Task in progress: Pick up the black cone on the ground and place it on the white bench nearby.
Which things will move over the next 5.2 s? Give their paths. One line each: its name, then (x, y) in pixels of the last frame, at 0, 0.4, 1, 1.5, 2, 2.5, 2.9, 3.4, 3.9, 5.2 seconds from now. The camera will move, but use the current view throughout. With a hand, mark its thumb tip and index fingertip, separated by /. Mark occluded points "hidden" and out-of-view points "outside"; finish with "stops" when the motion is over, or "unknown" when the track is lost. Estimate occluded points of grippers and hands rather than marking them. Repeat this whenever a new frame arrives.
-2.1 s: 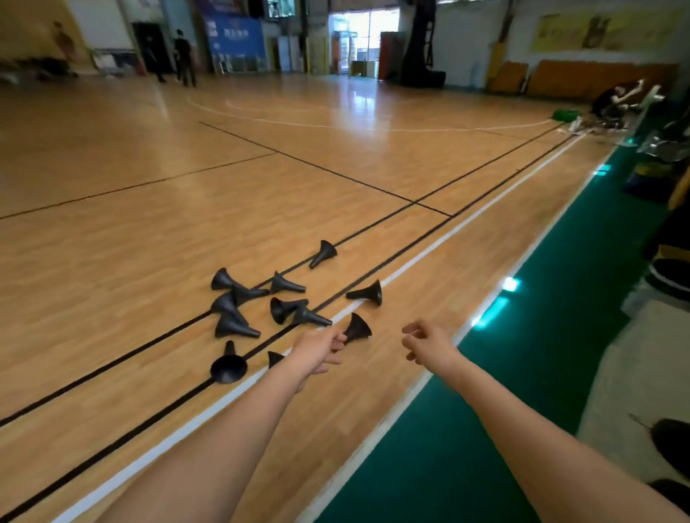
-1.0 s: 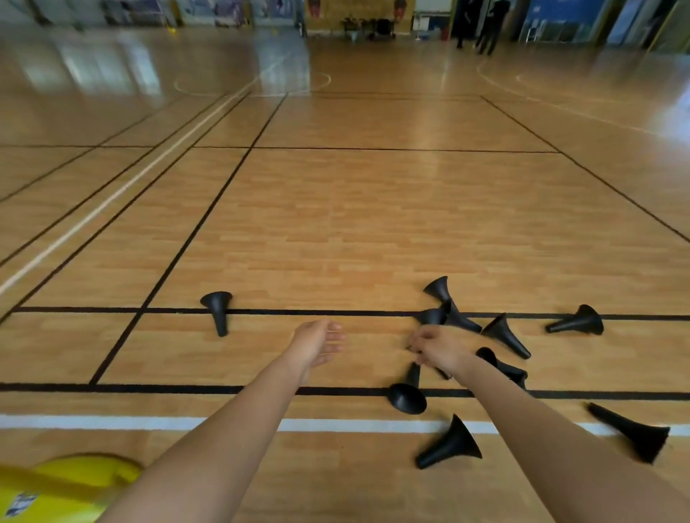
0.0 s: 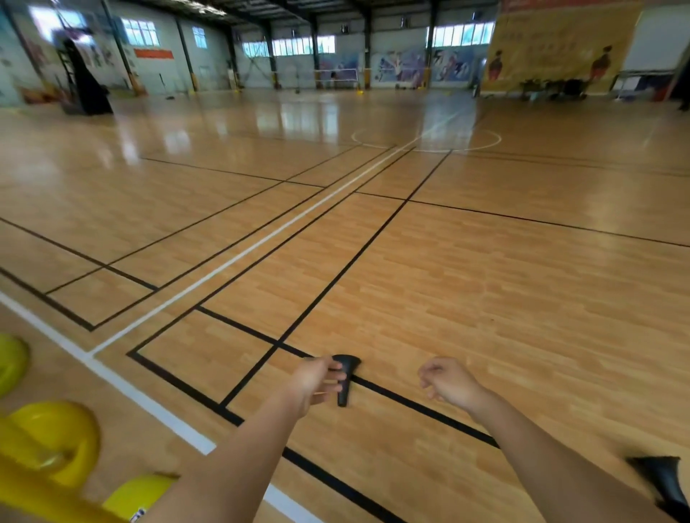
black plastic cone: (345, 375) (345, 375) (345, 375) (345, 375) (345, 375) (345, 375) (345, 375) (345, 375) (344, 372) (411, 211)
left hand: (331, 361)/(342, 369) (311, 310)/(321, 316) (314, 271)/(322, 275) (276, 253)/(281, 259) (288, 245)/(291, 249) (331, 242)/(330, 246) (348, 264)/(347, 268) (353, 297)/(351, 301) (346, 361)/(348, 360) (401, 198)/(414, 192)
right hand: (422, 370)/(418, 381) (380, 315)/(381, 326) (364, 279)/(362, 283) (325, 264)/(330, 270) (334, 269)/(335, 277) (361, 290)/(360, 296) (368, 313)/(367, 319) (370, 347)/(362, 345) (340, 395)/(344, 405) (417, 227)/(424, 242)

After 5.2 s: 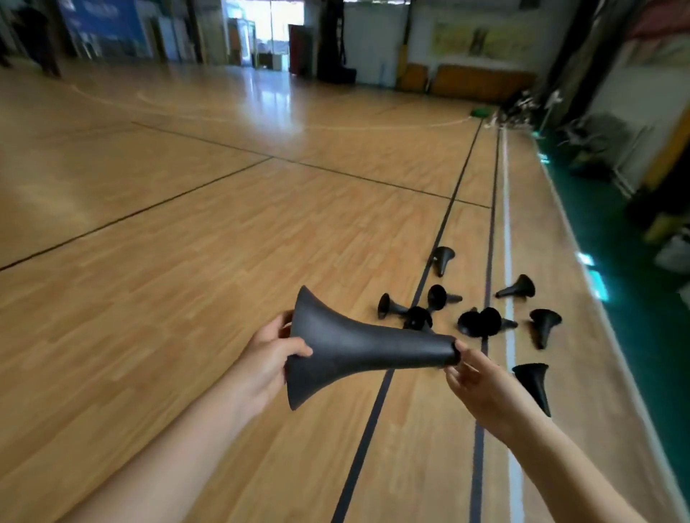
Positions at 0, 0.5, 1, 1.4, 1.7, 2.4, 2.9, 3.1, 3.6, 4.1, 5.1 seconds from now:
black plastic cone: (356, 347) outside outside outside outside outside outside outside outside outside outside
left hand: (307, 353)/(315, 320) outside outside outside outside outside outside outside outside outside outside
right hand: (456, 348)/(447, 352) outside outside outside outside outside outside outside outside outside outside

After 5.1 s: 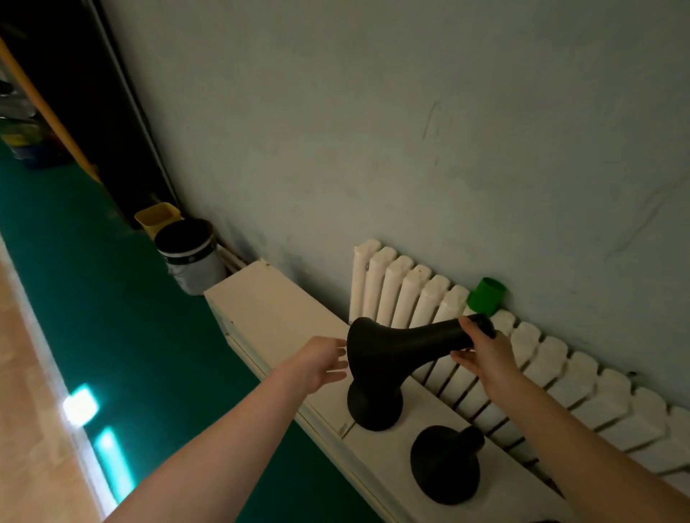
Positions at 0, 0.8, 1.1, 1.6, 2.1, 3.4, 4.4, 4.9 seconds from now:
black plastic cone: (401, 347) (376, 392) (377, 395) (374, 391) stops
left hand: (339, 348)/(347, 344) (383, 362)/(377, 358) (375, 361)/(375, 359) (236, 373)/(237, 369) outside unknown
right hand: (459, 320)/(473, 323) (381, 374)/(381, 363) (389, 377)/(380, 365) (292, 323)/(284, 332) outside unknown

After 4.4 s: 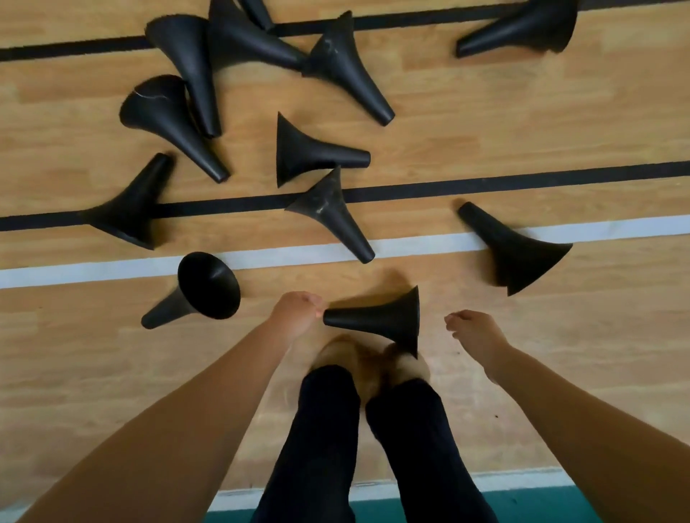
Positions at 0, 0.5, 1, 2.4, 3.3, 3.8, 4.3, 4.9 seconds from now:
black plastic cone: (384, 319) (385, 307) (491, 221) hidden hidden hidden hidden hidden
left hand: (315, 310)/(321, 305) (326, 294)/(330, 302) (258, 157)/(263, 167) unknown
right hand: (448, 319)/(443, 331) (404, 297)/(398, 295) (591, 178)/(575, 174) unknown

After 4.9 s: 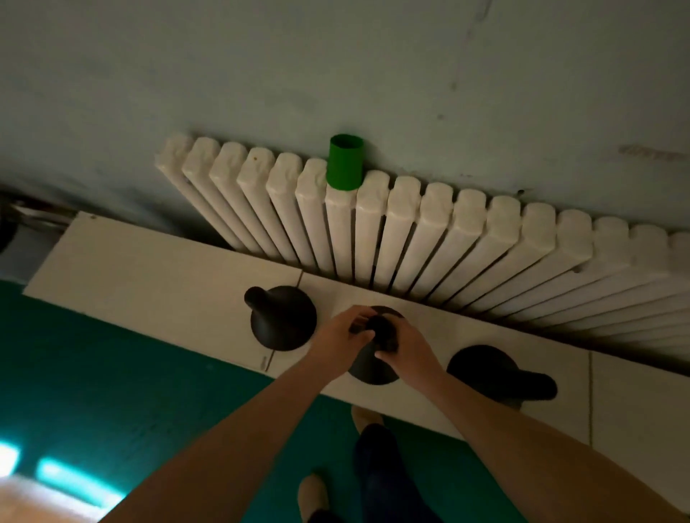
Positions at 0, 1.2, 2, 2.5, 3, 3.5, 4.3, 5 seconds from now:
left hand: (371, 331)/(375, 314) (281, 338)/(282, 327) outside unknown
right hand: (372, 353)/(378, 317) (357, 294)/(345, 280) outside outside unknown

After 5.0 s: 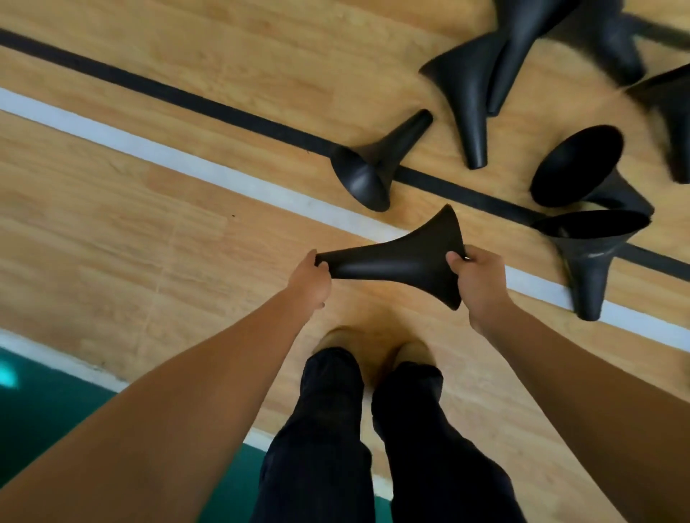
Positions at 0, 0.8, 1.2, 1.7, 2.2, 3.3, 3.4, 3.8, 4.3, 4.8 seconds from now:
black plastic cone: (405, 260) hidden hidden hidden hidden hidden hidden hidden hidden outside

